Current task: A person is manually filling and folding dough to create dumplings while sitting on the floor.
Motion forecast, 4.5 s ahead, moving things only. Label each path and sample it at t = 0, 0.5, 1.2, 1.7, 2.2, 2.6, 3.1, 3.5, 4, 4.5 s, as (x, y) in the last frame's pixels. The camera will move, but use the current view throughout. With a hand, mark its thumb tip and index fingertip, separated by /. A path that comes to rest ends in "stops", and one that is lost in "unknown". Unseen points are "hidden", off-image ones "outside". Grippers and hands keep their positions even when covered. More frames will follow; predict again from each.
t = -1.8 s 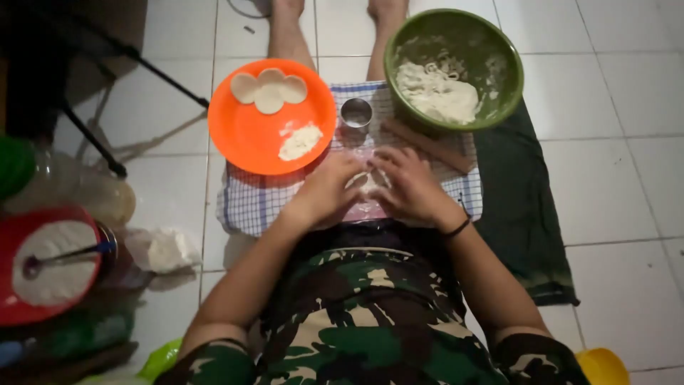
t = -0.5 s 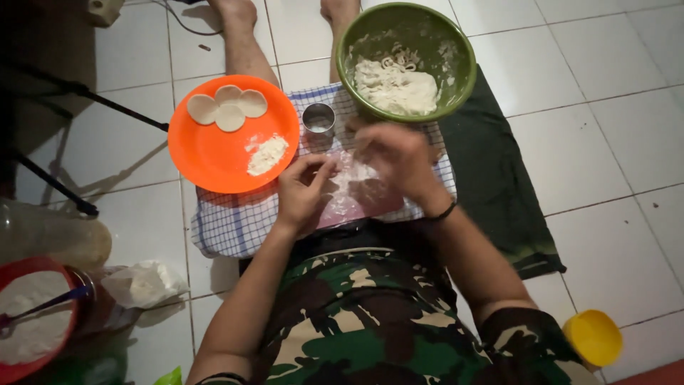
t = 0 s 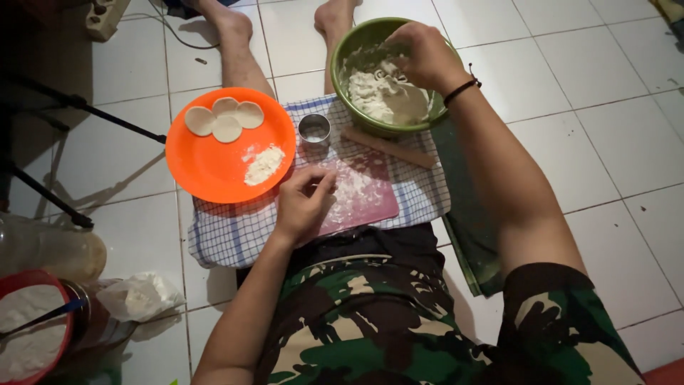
left hand: (334, 179)/(335, 179) (365, 124)/(364, 121) (351, 47)/(362, 25) (343, 52)/(360, 32) (353, 48)/(362, 30) (355, 48)/(360, 29) (368, 57)/(370, 43) (367, 67)/(371, 64) (376, 65)/(373, 65) (378, 72)/(366, 65)
right hand: (399, 65)/(391, 46) (391, 100)/(387, 79) (366, 94)/(370, 81) (367, 91)/(368, 74) (362, 94)/(369, 85) (367, 88)/(370, 82) (383, 52)/(373, 39) (386, 43)/(384, 32) (380, 64)/(380, 46) (388, 38)/(385, 38)

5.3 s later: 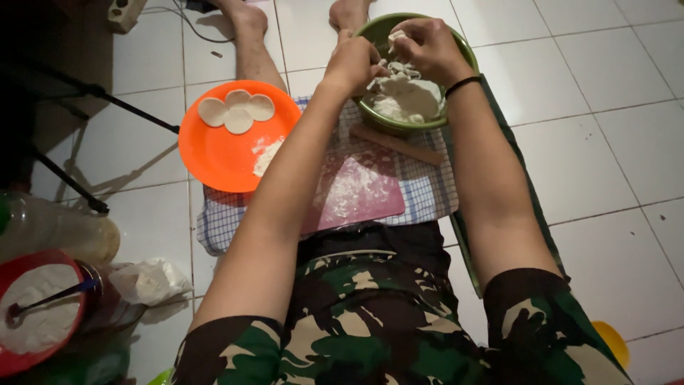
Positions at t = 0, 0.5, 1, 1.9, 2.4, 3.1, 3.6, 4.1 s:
small lump of white dough: (398, 38) (406, 45) (389, 178) (332, 275) (353, 176) (328, 188) (336, 181) (332, 181)
right hand: (394, 43)/(391, 36) (385, 62)/(395, 39) (391, 180)/(376, 170) (336, 283)/(342, 278) (344, 186)/(343, 185) (327, 203)/(325, 175) (339, 187)/(336, 174) (330, 195)/(330, 169)

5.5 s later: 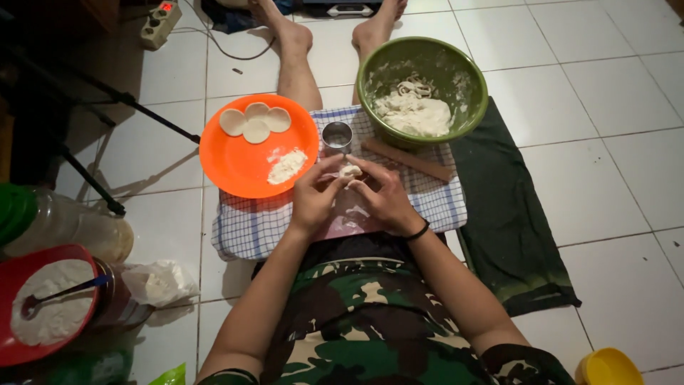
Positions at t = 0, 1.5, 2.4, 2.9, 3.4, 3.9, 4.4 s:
left hand: (352, 180)/(345, 158) (356, 188)/(351, 184) (351, 186)/(348, 173) (362, 191)/(356, 173) (357, 183)/(355, 171) (346, 176)/(346, 170) (357, 185)/(350, 166)
right hand: (344, 186)/(345, 157) (347, 195)/(341, 157) (337, 204)/(341, 155) (348, 188)/(350, 170) (357, 180)/(353, 166) (353, 182)/(350, 173) (356, 178)/(355, 163)

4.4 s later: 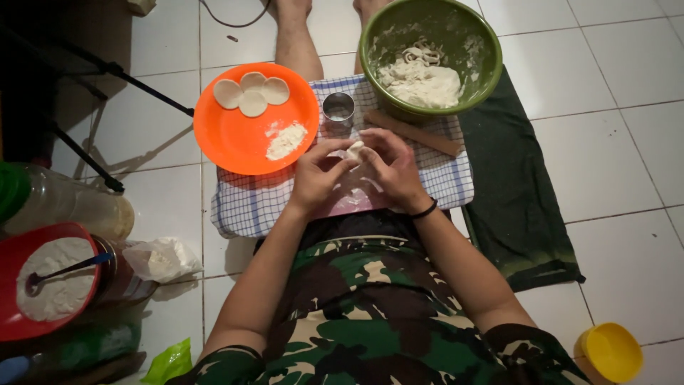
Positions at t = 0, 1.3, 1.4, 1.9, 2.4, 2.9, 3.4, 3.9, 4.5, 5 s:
left hand: (359, 160)/(352, 140) (350, 153)/(344, 141) (349, 153)/(346, 143) (352, 154)/(346, 139) (346, 156)/(348, 144) (349, 159)/(345, 141) (354, 156)/(348, 139) (353, 153)/(349, 137) stops
right hand: (358, 153)/(357, 136) (346, 163)/(349, 144) (350, 158)/(352, 140) (350, 158)/(350, 143) (342, 178)/(335, 133) (346, 177)/(336, 130) (343, 175)/(338, 129) (345, 171)/(340, 127) stops

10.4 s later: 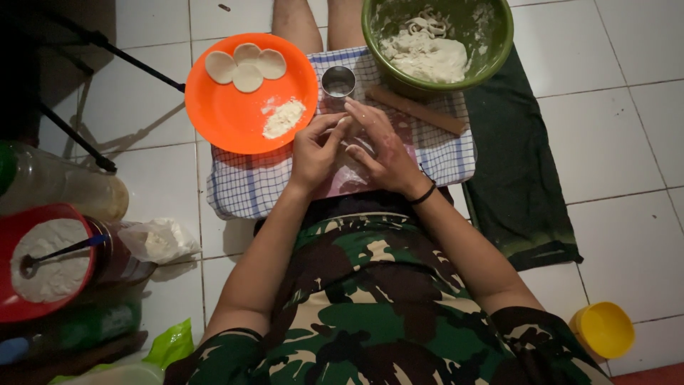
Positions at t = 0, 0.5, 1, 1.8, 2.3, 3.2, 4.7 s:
small lump of white dough: (345, 123) (347, 121) (346, 122) (346, 125) (350, 122) (356, 135) (360, 152)
left hand: (349, 123)/(352, 115) (350, 124)/(353, 116) (349, 124)/(352, 118) (350, 128)/(352, 122) (347, 125)/(351, 115) (362, 142)/(357, 124) (334, 127)/(334, 102)
right hand: (344, 149)/(343, 104) (344, 149)/(344, 104) (345, 149)/(344, 104) (345, 152)/(346, 104) (350, 142)/(351, 104) (355, 139)/(354, 129) (373, 152)/(373, 145)

